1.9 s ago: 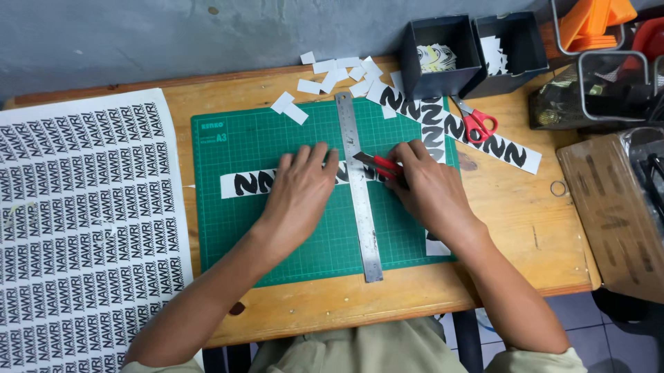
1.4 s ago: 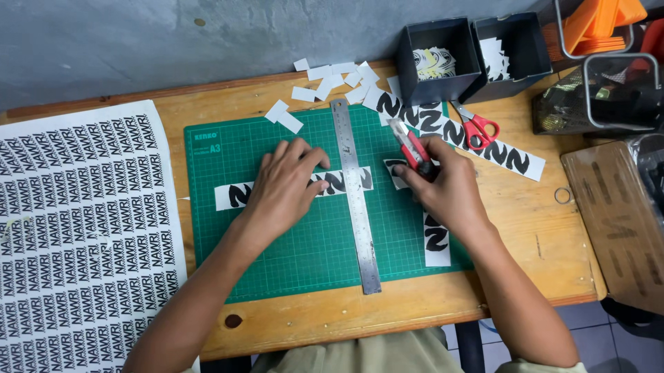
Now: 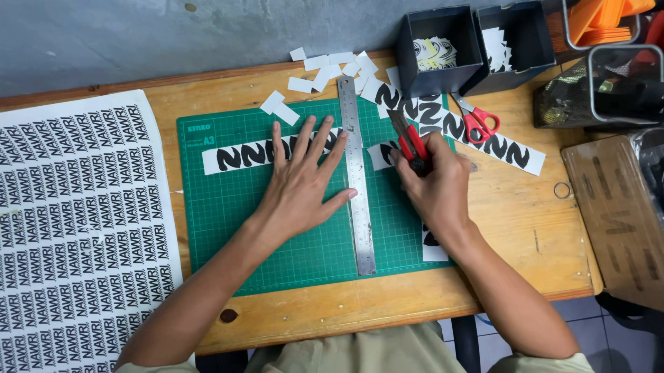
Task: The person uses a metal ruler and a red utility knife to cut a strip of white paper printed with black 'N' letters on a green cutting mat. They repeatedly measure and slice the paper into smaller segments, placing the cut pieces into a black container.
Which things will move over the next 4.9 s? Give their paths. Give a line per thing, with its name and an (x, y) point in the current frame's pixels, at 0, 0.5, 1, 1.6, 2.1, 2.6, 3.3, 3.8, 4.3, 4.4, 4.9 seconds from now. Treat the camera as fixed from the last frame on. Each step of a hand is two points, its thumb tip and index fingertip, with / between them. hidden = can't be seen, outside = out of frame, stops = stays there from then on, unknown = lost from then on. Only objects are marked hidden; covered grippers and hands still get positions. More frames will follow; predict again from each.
red utility knife: (410, 140) (402, 147) (399, 147) (394, 152) stops
small paper piece with one N: (384, 155) (380, 159) (381, 166) (381, 177) stops
left hand: (357, 192)/(346, 139) (357, 192)/(344, 139) (357, 196)/(345, 141) (367, 205)/(361, 144) (375, 212)/(362, 153) (376, 211)/(367, 158) (377, 210)/(369, 162) (378, 211)/(369, 165) stops
right hand: (400, 154)/(414, 155) (391, 169)/(406, 168) (390, 177)/(400, 166) (386, 176)/(395, 170) (388, 167)/(398, 158) stops

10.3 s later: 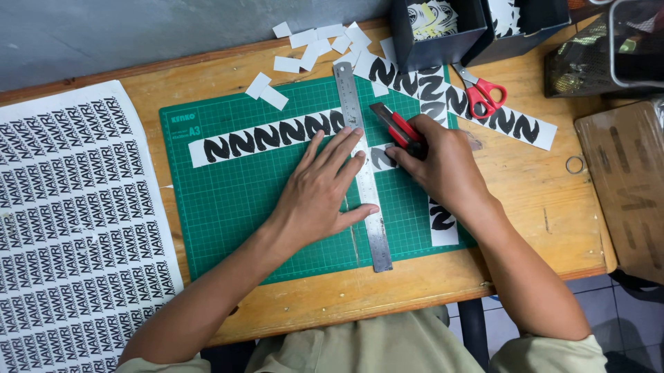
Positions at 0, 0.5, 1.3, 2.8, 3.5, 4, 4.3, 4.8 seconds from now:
red utility knife: (398, 127) (389, 164) (378, 182) (394, 144) (404, 140) (399, 151) (416, 142) (425, 142)
left hand: (381, 209)/(363, 160) (380, 209)/(363, 159) (378, 209)/(364, 161) (379, 208)/(363, 160) (380, 209)/(364, 161) (369, 177)/(361, 162) (368, 182)/(364, 187) (357, 171)/(354, 186)
right hand: (395, 152)/(405, 131) (391, 194)/(393, 147) (388, 220)/(376, 170) (379, 173)/(394, 115) (384, 158)/(414, 110) (378, 170)/(410, 110) (390, 165)/(423, 112) (398, 162)/(432, 114)

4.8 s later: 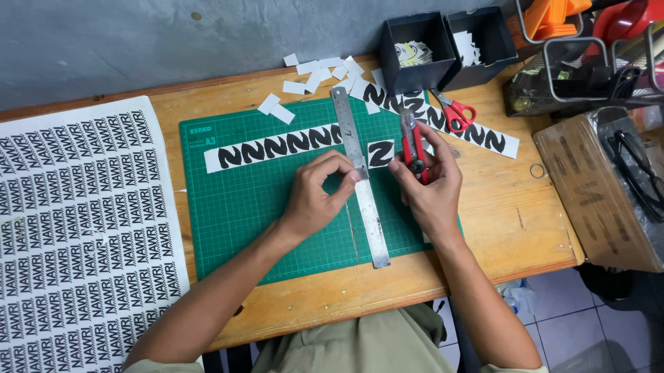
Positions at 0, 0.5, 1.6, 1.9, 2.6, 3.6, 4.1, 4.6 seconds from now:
red utility knife: (413, 147) (487, 93) (381, 137) (379, 139) (390, 170) (402, 126) (381, 140) (379, 145)
metal ruler: (360, 177) (360, 177) (360, 177) (360, 177) (348, 181) (363, 207) (364, 203) (369, 197)
long paper strip printed with N letters: (276, 147) (276, 147) (282, 151) (280, 152) (282, 149) (311, 174) stops
small paper piece with one N: (381, 154) (468, 69) (466, 46) stops
small blank white paper scrap: hidden hidden hidden hidden (362, 167) (362, 62) stops
left hand: (357, 170)/(355, 184) (372, 175)/(360, 188) (350, 165)/(347, 136) (361, 189)/(326, 137) (361, 201)/(337, 152) (374, 229)/(358, 176) (374, 223)/(365, 169) (377, 217)/(362, 163)
right hand: (391, 164)/(418, 124) (470, 87)/(474, 84) (386, 162)/(394, 155) (379, 164)/(393, 159) (393, 163)/(408, 183) (388, 149)/(407, 140) (380, 160)/(391, 143) (380, 165)/(389, 147)

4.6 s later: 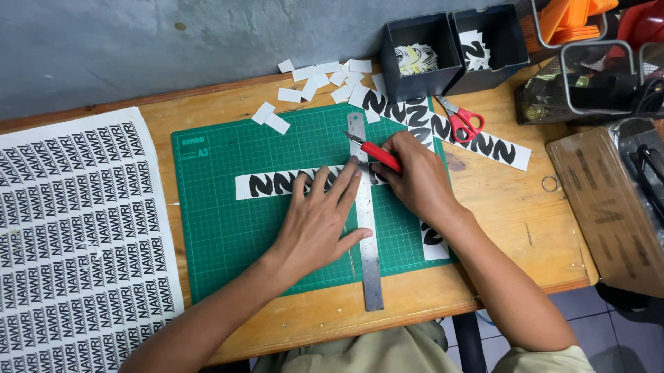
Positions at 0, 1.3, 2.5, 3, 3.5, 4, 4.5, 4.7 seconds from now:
red utility knife: (377, 153) (376, 154) (396, 137) stops
right hand: (378, 174)/(387, 155) (379, 175)/(388, 158) (390, 161)/(399, 151) (388, 160)/(397, 151) (391, 160)/(397, 150) stops

